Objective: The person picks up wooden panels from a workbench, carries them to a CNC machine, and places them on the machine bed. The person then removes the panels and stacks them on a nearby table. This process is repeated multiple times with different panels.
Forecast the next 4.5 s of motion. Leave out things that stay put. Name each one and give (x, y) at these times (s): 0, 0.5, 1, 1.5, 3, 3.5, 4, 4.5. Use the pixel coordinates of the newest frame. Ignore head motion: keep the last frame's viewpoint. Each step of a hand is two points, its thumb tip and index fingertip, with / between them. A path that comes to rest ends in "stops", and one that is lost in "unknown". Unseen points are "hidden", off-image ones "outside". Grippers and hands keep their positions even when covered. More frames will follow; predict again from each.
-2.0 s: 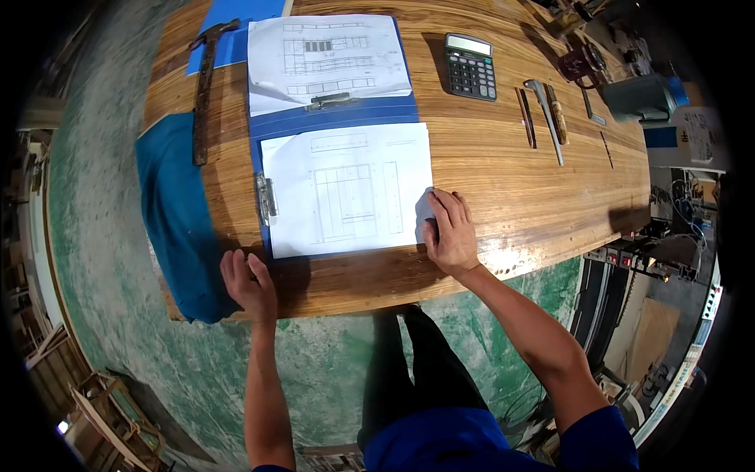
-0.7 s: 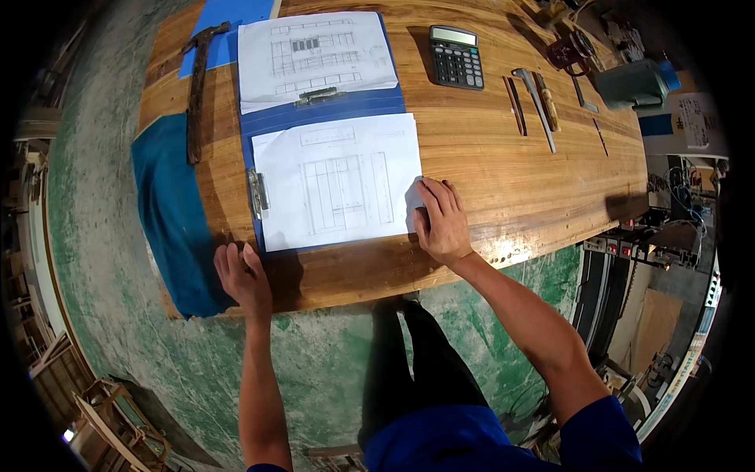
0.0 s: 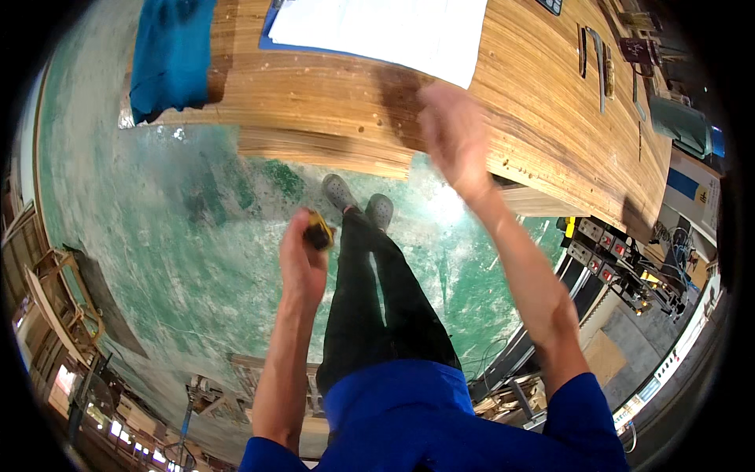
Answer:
yellow tape measure: (319, 232) (366, 295) (387, 303) (459, 218) (338, 101) (392, 131) (399, 156) (381, 165)
left hand: (301, 213)/(310, 212) (360, 290)/(359, 280) (338, 303)/(343, 314) (228, 281)/(236, 278) (354, 282)/(359, 278) (341, 281)/(348, 280) (340, 286)/(346, 286) (355, 286)/(358, 284)
right hand: (424, 121)/(427, 97) (363, 317)/(355, 281) (346, 314)/(346, 295) (404, 244)/(416, 234) (303, 151)/(308, 143) (329, 174)/(349, 170) (354, 173)/(367, 175) (350, 175)/(362, 179)

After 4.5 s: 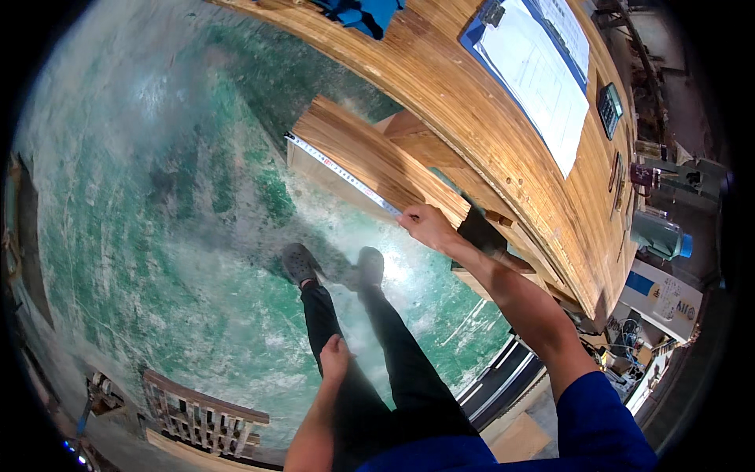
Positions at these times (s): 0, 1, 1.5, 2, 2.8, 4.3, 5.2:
yellow tape measure: (409, 218) (460, 250) (454, 258) (582, 206) (583, 214) stops
wooden door panel with yellow tape strip: (348, 186) (348, 186) (348, 186) (348, 186) (341, 217) (464, 390) (541, 454)
left hand: (341, 340)/(343, 338) (342, 348)/(342, 349) (341, 360)/(339, 363) (372, 239)/(364, 240) (351, 220)/(344, 222) (487, 465)/(482, 445) (567, 439)/(566, 431)
right hand: (402, 217)/(408, 227) (458, 249)/(460, 252) (455, 256)/(455, 252) (573, 199)/(590, 188) (408, 269)/(412, 251) (453, 448)/(432, 451) outside

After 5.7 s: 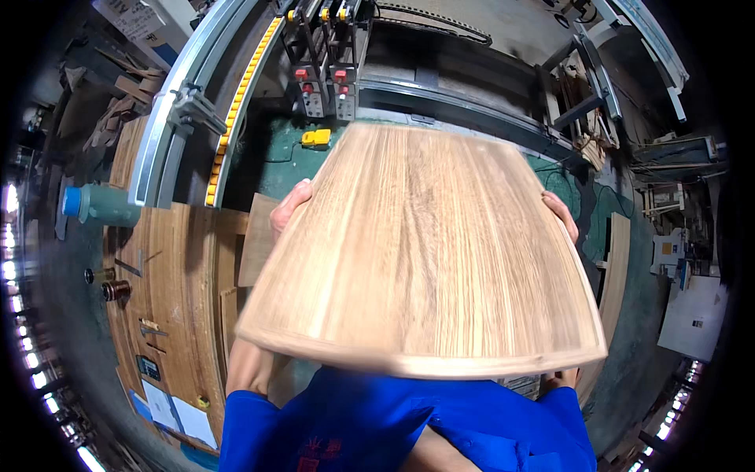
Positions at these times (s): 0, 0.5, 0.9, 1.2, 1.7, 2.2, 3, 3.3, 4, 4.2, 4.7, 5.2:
wooden door panel with yellow tape strip: (425, 236) (423, 127) (449, 84) (461, 51) (454, 30) (455, 30) (453, 45) (456, 40) (470, 38) (473, 40) (475, 29) (374, 10)
left hand: (312, 201)/(313, 197) (330, 92)/(326, 81) (357, 49)/(354, 43) (350, 40)/(344, 32) (360, 26)/(355, 18) (364, 20)/(360, 14) (361, 15)/(358, 11) (369, 16)/(365, 13) (407, 9)/outside (405, 11)/(402, 2) (392, 40)/(394, 38) (359, 47)/(370, 56)
right hand: (539, 214)/(543, 199) (550, 134)/(553, 119) (536, 84)/(538, 73) (519, 27)/(524, 19) outside outside (513, 19)/(515, 16) (520, 37)/(525, 32) (528, 48)/(532, 43) (531, 50)/(536, 44) (526, 7)/outside outside

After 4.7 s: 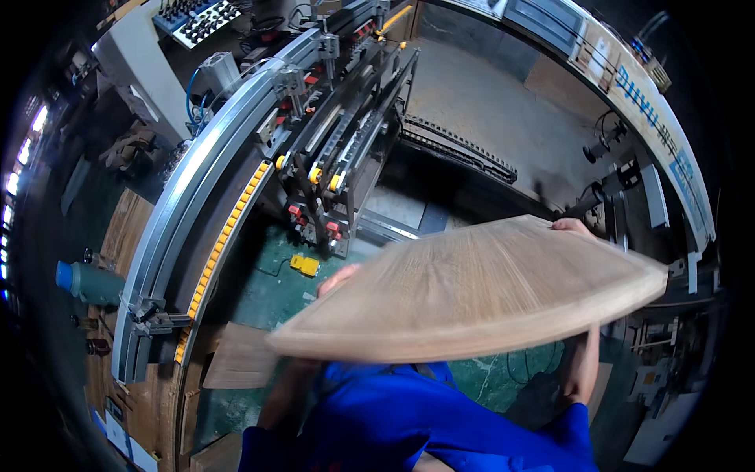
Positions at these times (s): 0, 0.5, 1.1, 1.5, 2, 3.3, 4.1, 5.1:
wooden door panel with yellow tape strip: (472, 283) (356, 216) (326, 234) (330, 221) (344, 194) (334, 169) stops
left hand: (365, 280)/(370, 271) (318, 296)/(338, 284) (292, 345)/(297, 332) (338, 327)/(330, 325) (351, 288)/(371, 283) (317, 249)/(323, 248) (315, 250)/(329, 255) (320, 242)/(331, 247)
right hand: (558, 249)/(559, 231) (412, 136)/(428, 146) (296, 178)/(313, 174) (282, 175)/(296, 169) (398, 186)/(407, 195) (389, 178)/(390, 188) (394, 170)/(398, 191) (393, 169)/(398, 188)

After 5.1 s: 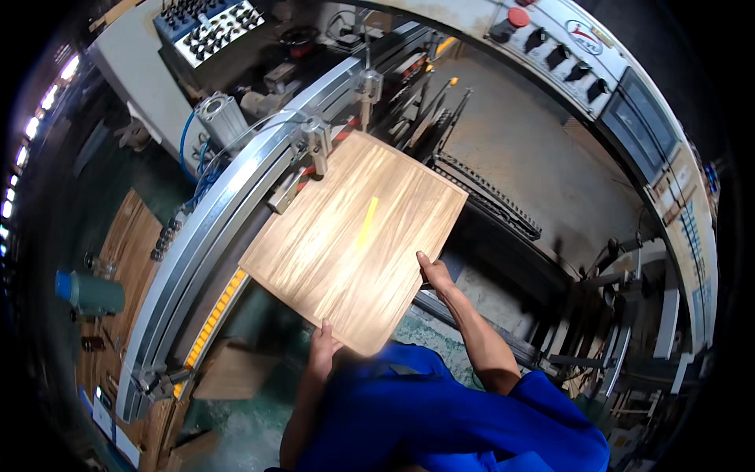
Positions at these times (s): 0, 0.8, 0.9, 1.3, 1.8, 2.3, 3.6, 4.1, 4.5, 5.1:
wooden door panel with yellow tape strip: (356, 236) (358, 237) (357, 237) (357, 237) (369, 218) (417, 156) stops
left hand: (326, 319)/(337, 321) (220, 299)/(218, 299) (202, 295)/(198, 289) (173, 234)/(164, 226) (172, 236)/(160, 228) (166, 250)/(164, 252) (147, 249)/(138, 250) (141, 252)/(134, 250) (138, 255)/(131, 253) (134, 255)/(126, 254)
right hand: (419, 251)/(419, 270) (415, 268)/(408, 276) (413, 273)/(406, 279) (407, 289)/(402, 291) (417, 269)/(410, 275) (461, 187)/(456, 199) (454, 195)/(454, 209) (452, 194)/(450, 206) stops

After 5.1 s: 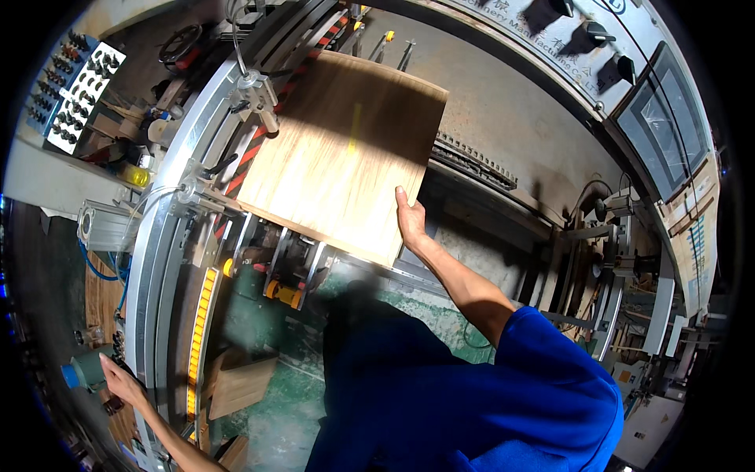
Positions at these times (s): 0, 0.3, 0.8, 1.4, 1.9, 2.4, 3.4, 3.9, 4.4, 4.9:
wooden door panel with yellow tape strip: (348, 151) (350, 148) (375, 205) (369, 314) (378, 337) (397, 440) (321, 470) outside outside outside
left hand: (105, 356)/(100, 353) (105, 353)/(99, 352) (248, 372)/(237, 367) (296, 319)/(305, 313) (281, 433)/(288, 404) (291, 470)/(300, 453) outside outside outside outside
right hand: (399, 190)/(399, 195) (409, 182)/(406, 192) (441, 248)/(441, 250) (461, 319)/(452, 325) (497, 291)/(478, 277) (468, 345)/(439, 351) (388, 419)/(374, 392) (375, 451)/(355, 427) (361, 456)/(338, 431) (375, 462)/(352, 438)

